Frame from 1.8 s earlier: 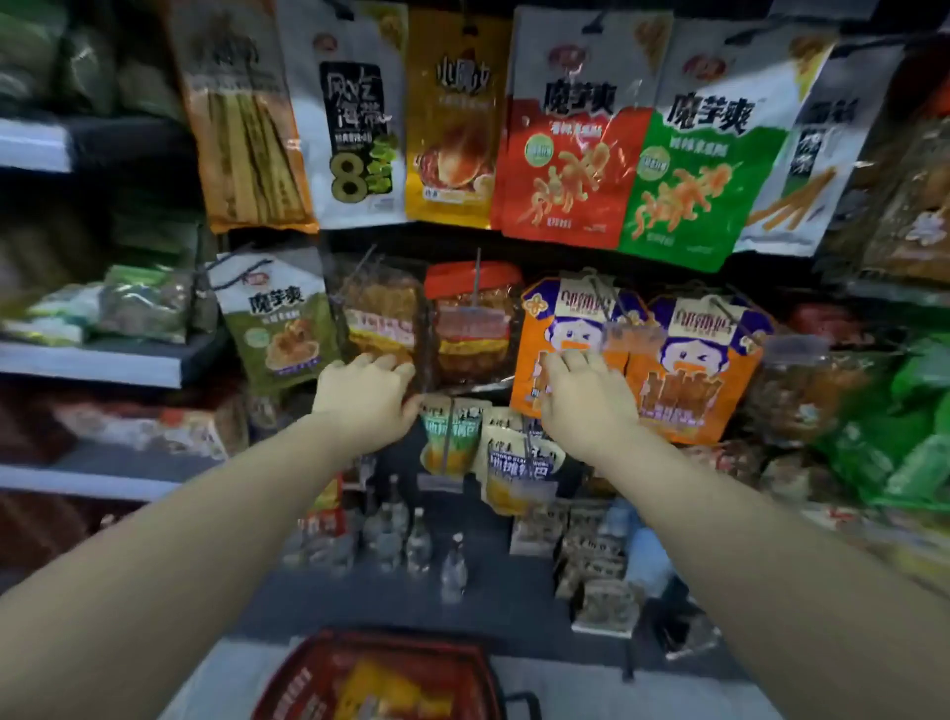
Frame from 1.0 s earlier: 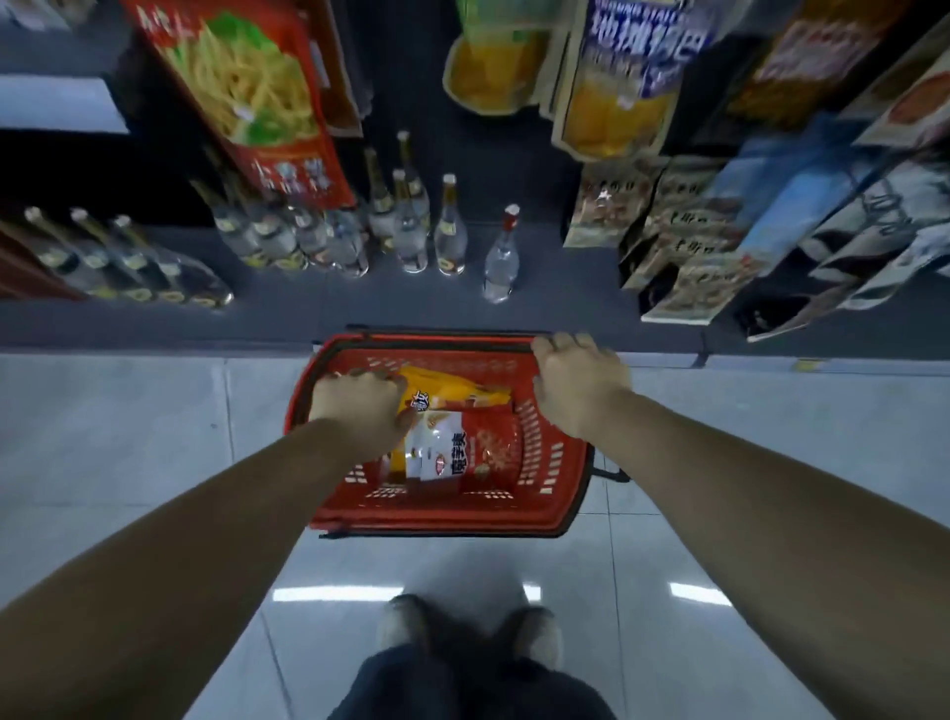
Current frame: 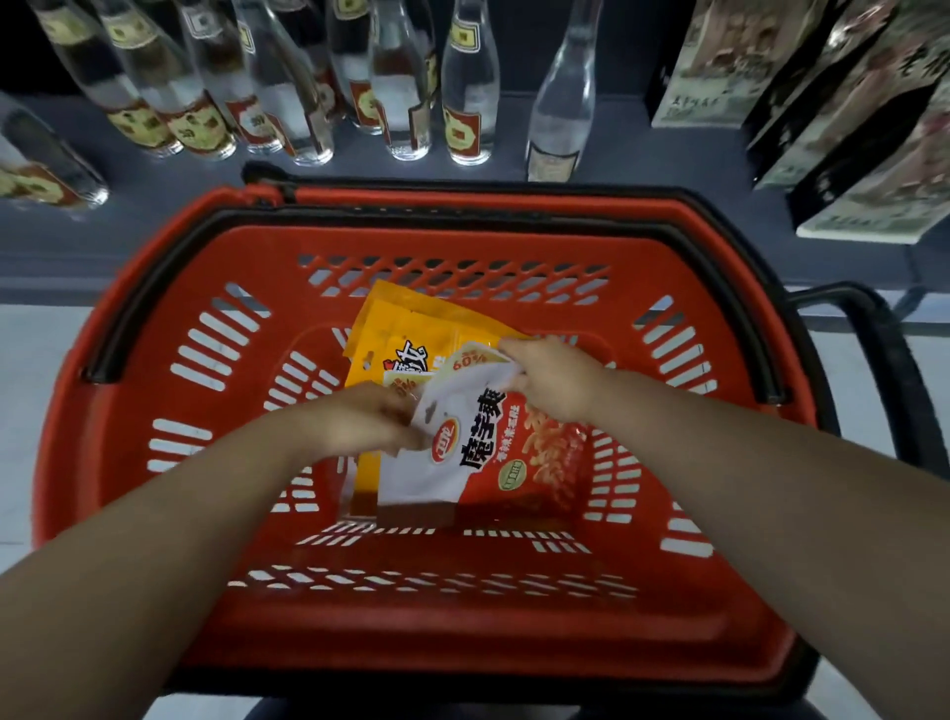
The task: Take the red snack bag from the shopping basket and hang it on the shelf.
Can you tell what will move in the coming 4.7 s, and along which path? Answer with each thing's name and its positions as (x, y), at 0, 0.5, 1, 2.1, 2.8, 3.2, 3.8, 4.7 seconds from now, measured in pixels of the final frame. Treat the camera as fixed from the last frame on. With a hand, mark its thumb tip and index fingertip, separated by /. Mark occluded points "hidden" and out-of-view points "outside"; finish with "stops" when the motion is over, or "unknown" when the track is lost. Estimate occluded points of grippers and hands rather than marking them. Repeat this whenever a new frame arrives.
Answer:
red and white snack bag: (493, 436) (510, 350) outside hidden hidden hidden hidden hidden
left hand: (435, 441)/(425, 439) (425, 323)/(425, 335) outside unknown
right hand: (514, 375)/(506, 368) (562, 307)/(560, 292) outside unknown

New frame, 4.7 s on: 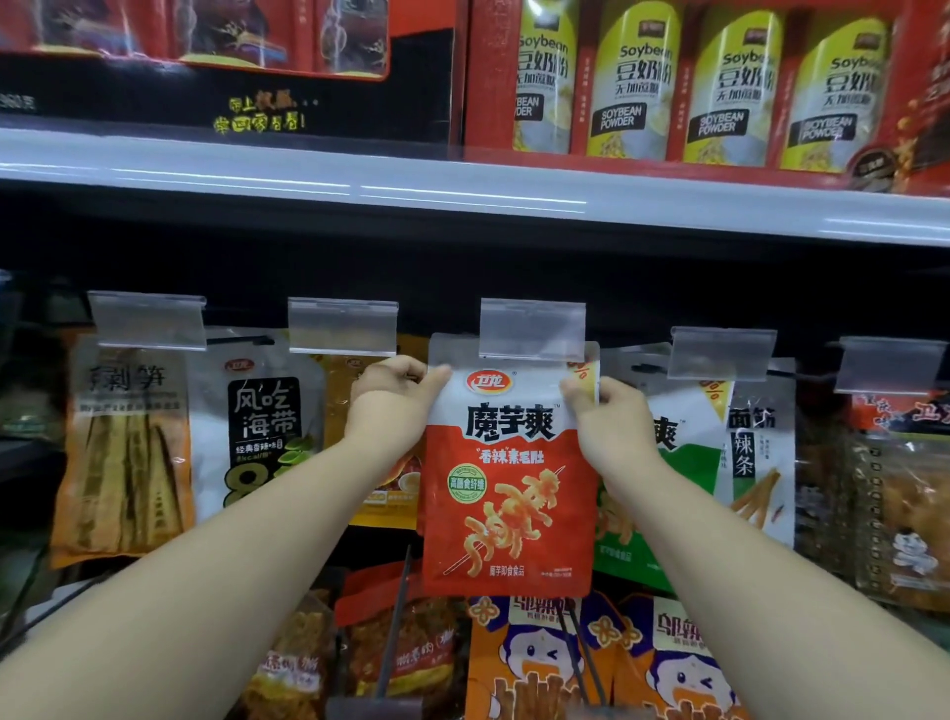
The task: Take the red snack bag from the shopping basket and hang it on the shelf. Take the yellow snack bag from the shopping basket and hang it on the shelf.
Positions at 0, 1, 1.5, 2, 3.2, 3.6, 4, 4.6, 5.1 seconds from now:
red and white snack bag: (511, 468) (500, 451) (511, 444) stops
left hand: (446, 361)/(438, 382) (419, 376)/(407, 385) (387, 473)/(372, 450) outside outside outside outside outside outside
right hand: (569, 372)/(571, 408) (558, 415)/(576, 422) (529, 474)/(540, 456) outside outside outside outside outside outside

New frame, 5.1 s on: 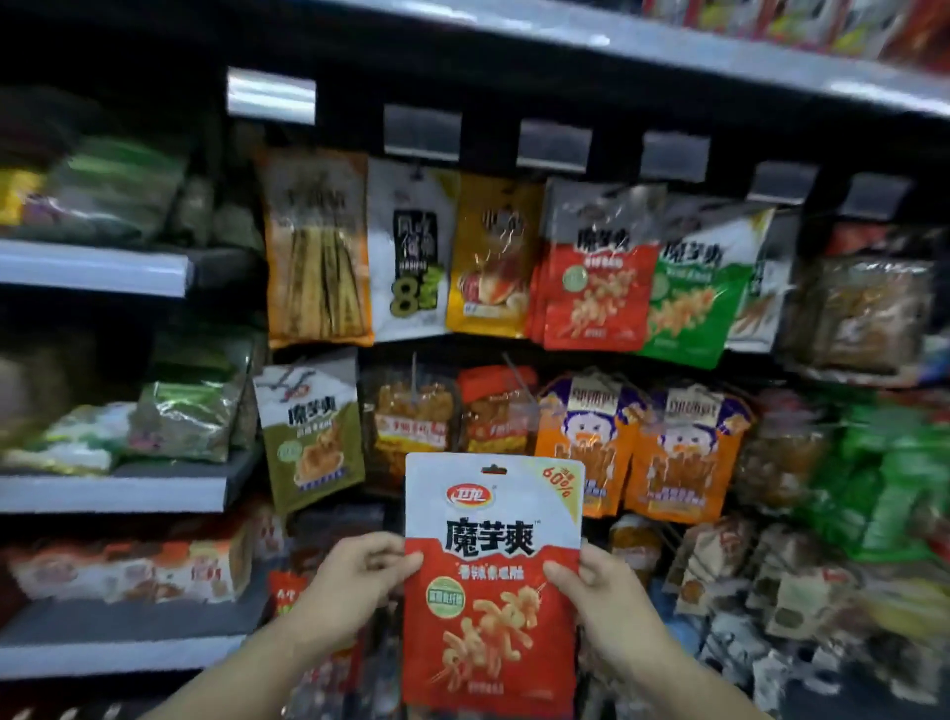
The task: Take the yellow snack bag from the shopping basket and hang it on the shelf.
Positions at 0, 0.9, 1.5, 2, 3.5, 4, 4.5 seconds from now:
red and white snack bag: (491, 583) (578, 342) (636, 302) (613, 278) (582, 275) (596, 277) (596, 277)
left hand: (422, 560)/(415, 579) (515, 265)/(496, 292) (603, 245)/(592, 271) (601, 222)/(569, 191) (553, 254)/(540, 218) (496, 320)/(483, 304) (446, 523)/(446, 512)
right hand: (539, 561)/(532, 554) (650, 287)/(660, 308) (706, 257)/(741, 191) (684, 239)/(696, 179) (639, 264)/(642, 224) (622, 328)/(625, 320) (525, 535)/(524, 524)

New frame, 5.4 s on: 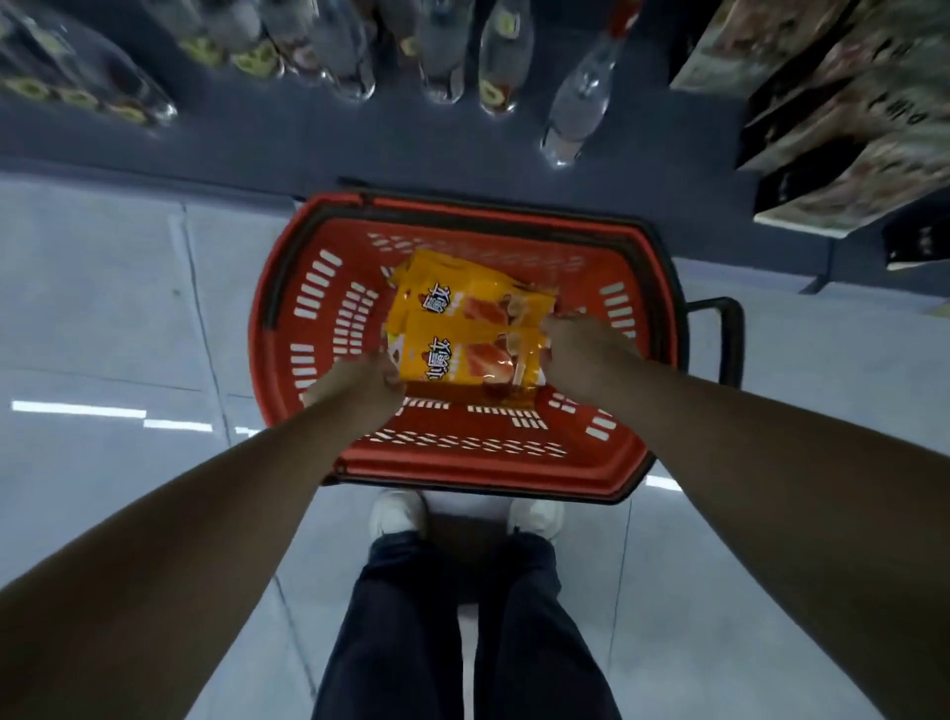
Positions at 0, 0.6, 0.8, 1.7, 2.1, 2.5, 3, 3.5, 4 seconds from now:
yellow snack bag: (469, 361) (462, 367) (462, 352) (480, 304) (506, 225) hidden hidden hidden hidden
left hand: (405, 374)/(401, 389) (422, 371)/(412, 372) (418, 353)/(419, 338) (454, 310)/(453, 310) (454, 221)/(463, 230) unknown
right hand: (541, 347)/(535, 328) (472, 350)/(467, 316) (477, 346)/(469, 309) (501, 310)/(505, 305) (547, 224)/(557, 227) unknown

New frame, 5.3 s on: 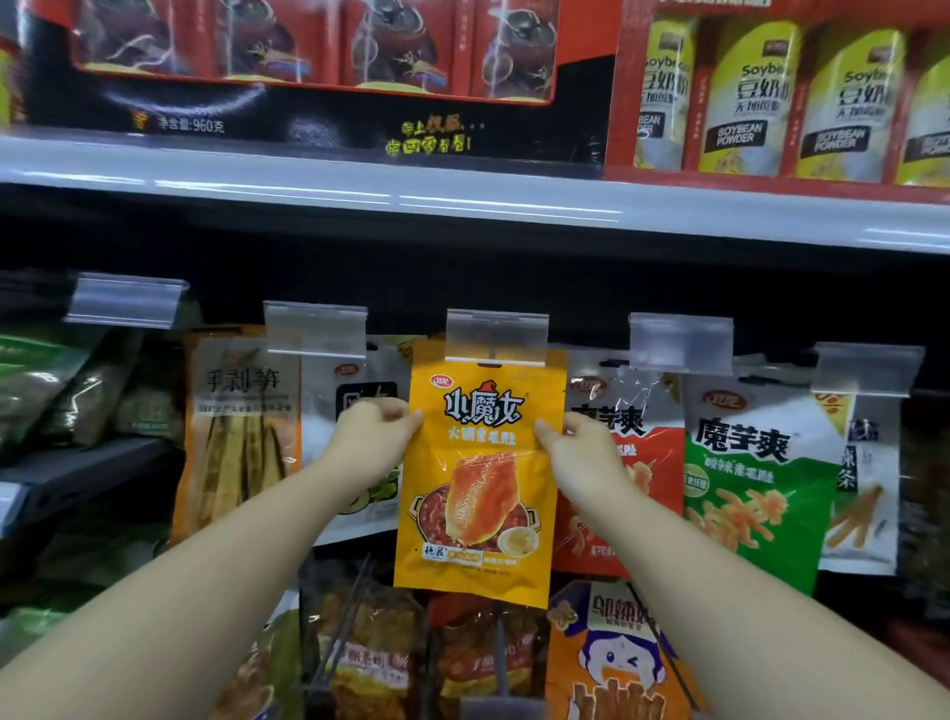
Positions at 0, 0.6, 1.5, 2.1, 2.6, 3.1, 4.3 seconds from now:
yellow snack bag: (481, 472) (480, 447) (474, 438) stops
left hand: (421, 403)/(423, 431) (420, 413)/(417, 428) (387, 467)/(387, 475) (398, 678)/(392, 709) outside outside outside
right hand: (538, 417)/(527, 425) (544, 416)/(549, 421) (538, 488)/(552, 472) (567, 674)/(576, 652) outside outside outside

